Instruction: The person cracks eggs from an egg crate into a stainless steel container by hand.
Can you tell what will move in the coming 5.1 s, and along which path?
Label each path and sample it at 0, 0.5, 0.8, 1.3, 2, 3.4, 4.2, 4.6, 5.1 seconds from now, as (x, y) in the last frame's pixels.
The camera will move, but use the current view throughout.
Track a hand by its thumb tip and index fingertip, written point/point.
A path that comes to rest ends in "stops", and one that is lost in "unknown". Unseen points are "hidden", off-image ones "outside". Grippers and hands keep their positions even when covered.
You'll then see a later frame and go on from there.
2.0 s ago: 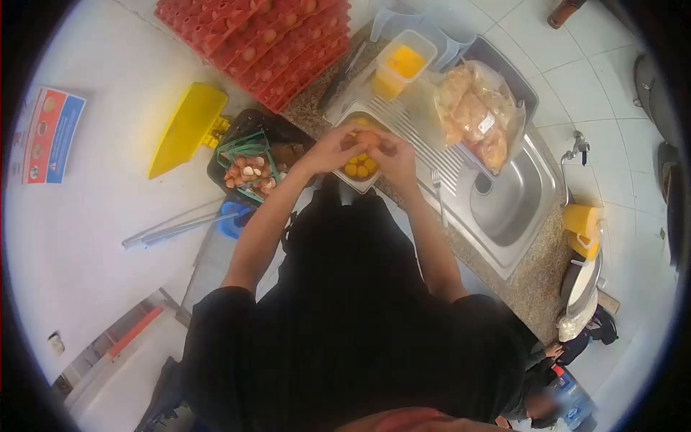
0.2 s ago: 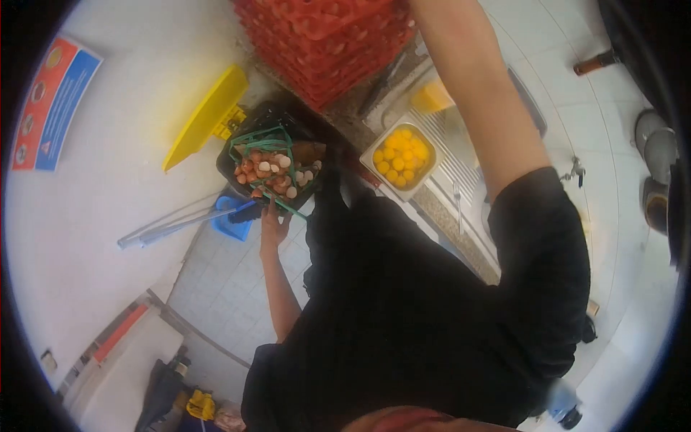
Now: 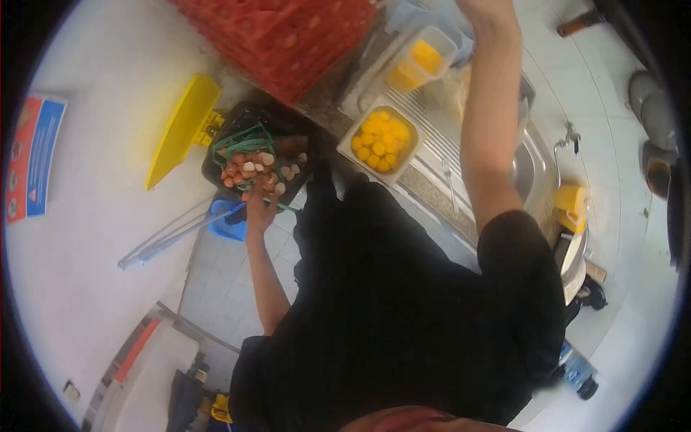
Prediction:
square stainless steel container: (381, 140) (381, 140) (381, 140) (381, 140) (381, 140) (384, 141) (469, 102) (497, 20) outside
brown egg: hidden (433, 176) (431, 171) (398, 131) (393, 136) hidden hidden hidden hidden
left hand: (279, 189)/(267, 171) (358, 154)/(354, 132) (414, 161)/(418, 142) (395, 140)/(394, 121) (375, 154)/(378, 130) (347, 129)/(352, 132) (421, 97)/(435, 93) (472, 22)/(475, 31) outside/(466, 0)
right hand: outside (423, 178)/(440, 174) (427, 173)/(433, 168) (405, 137)/(402, 122) (393, 146)/(393, 128) (405, 151)/(411, 150) (504, 111)/(500, 99) (518, 22)/(515, 23) outside

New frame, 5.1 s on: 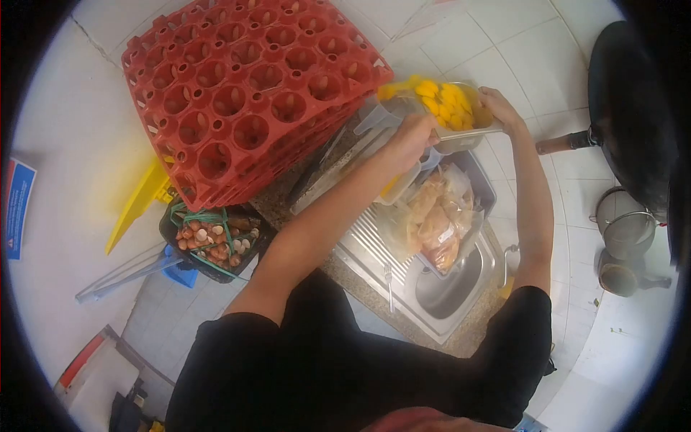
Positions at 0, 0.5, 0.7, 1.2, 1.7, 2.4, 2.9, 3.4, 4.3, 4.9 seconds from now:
square stainless steel container: (456, 112) (450, 106) (450, 98) (435, 89) (440, 261) (363, 245) (363, 236) stops
red plastic egg tray: (244, 86) (244, 86) (244, 86) (244, 86) (244, 86) (98, 284) hidden (287, 339) (332, 258) (305, 227)
left hand: (436, 123)/(443, 125) (438, 116)/(439, 118) (433, 118)/(432, 120) (437, 129)/(434, 130) (392, 315)/(407, 266) (206, 132)/(196, 98) unknown
right hand: (478, 102)/(476, 103) (463, 79)/(465, 83) (443, 67)/(450, 68) (432, 61)/(433, 55) (458, 297)/(465, 289) (366, 277)/(369, 280) (360, 272)/(358, 269) (379, 329)/(372, 326) (350, 287)/(349, 280) (306, 250)/(305, 248)

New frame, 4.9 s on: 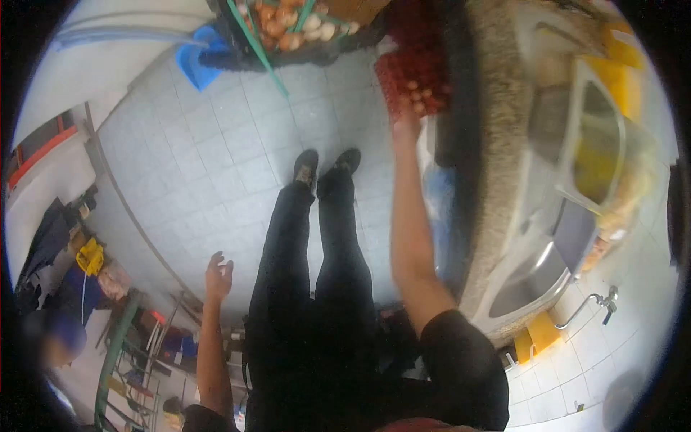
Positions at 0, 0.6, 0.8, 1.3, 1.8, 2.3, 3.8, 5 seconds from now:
square stainless steel container: (585, 140) (585, 140) (585, 140) (585, 140) (582, 140) (552, 77) (571, 88) (571, 88)
red plastic egg tray: (413, 80) (407, 94) stops
brown egg: hidden hidden hidden hidden (534, 254) (521, 225) (516, 258) (445, 243)
right hand: (404, 104)/(399, 103) (625, 181)/(616, 132) unknown

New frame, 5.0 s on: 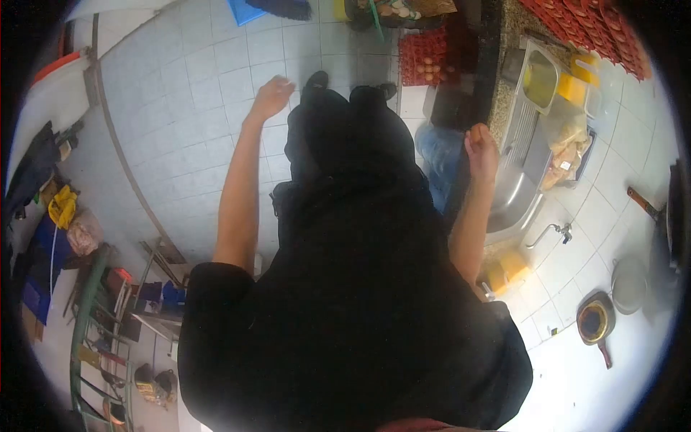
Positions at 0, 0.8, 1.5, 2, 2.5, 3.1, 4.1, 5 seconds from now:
brown egg: (477, 134) (508, 138) (508, 132) (520, 135) (530, 137) (564, 120) (554, 81) (552, 85)
left hand: (291, 86)/(286, 81) (317, 77)/(307, 73) (276, 137)/(269, 140) (389, 71)/(380, 61) (553, 127)/(549, 116) (571, 116)/(572, 106) (551, 84)/(556, 77) (541, 78)/(555, 79)
right hand: (483, 128)/(479, 125) (511, 132)/(511, 132) (505, 127)/(517, 128) (521, 130)/(523, 129) (530, 134)/(533, 131) (571, 126)/(562, 111) (552, 87)/(555, 78) (551, 94)/(559, 83)

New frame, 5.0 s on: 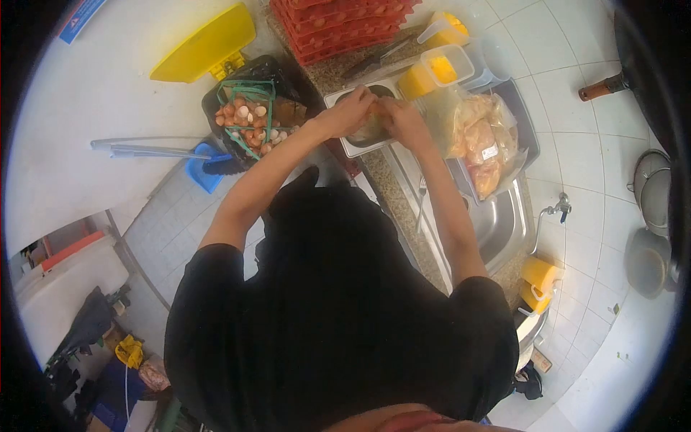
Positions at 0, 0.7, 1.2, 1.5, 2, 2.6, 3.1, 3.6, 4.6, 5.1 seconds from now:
brown egg: hidden hidden hidden (403, 164) (397, 168) (379, 115) (377, 113) (382, 118) (237, 137) hidden
left hand: (363, 115)/(376, 100) (257, 162)/(235, 138) unknown
right hand: (383, 118)/(380, 101) outside unknown

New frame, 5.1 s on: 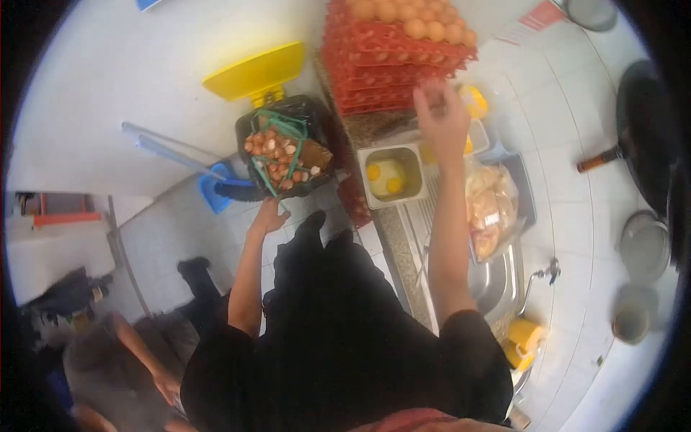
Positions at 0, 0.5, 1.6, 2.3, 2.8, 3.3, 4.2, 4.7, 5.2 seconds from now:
brown egg: hidden hidden (404, 227) (414, 174) (409, 174) (410, 175) hidden hidden hidden
left hand: (289, 215)/(283, 195) (294, 203)/(292, 185) (379, 190)/(387, 177) (411, 176)/(416, 166) (405, 178)/(413, 168) (403, 179)/(412, 168) (299, 153)/(299, 119) (273, 201)/(257, 175) (299, 182)/(295, 155)
right hand: (417, 92)/(425, 89) (409, 12)/(414, 4) (397, 226)/(411, 226) (412, 180)/(419, 167) (404, 180)/(412, 166) (407, 184)/(414, 168) (330, 136)/(346, 126) outside (397, 180)/(403, 167)

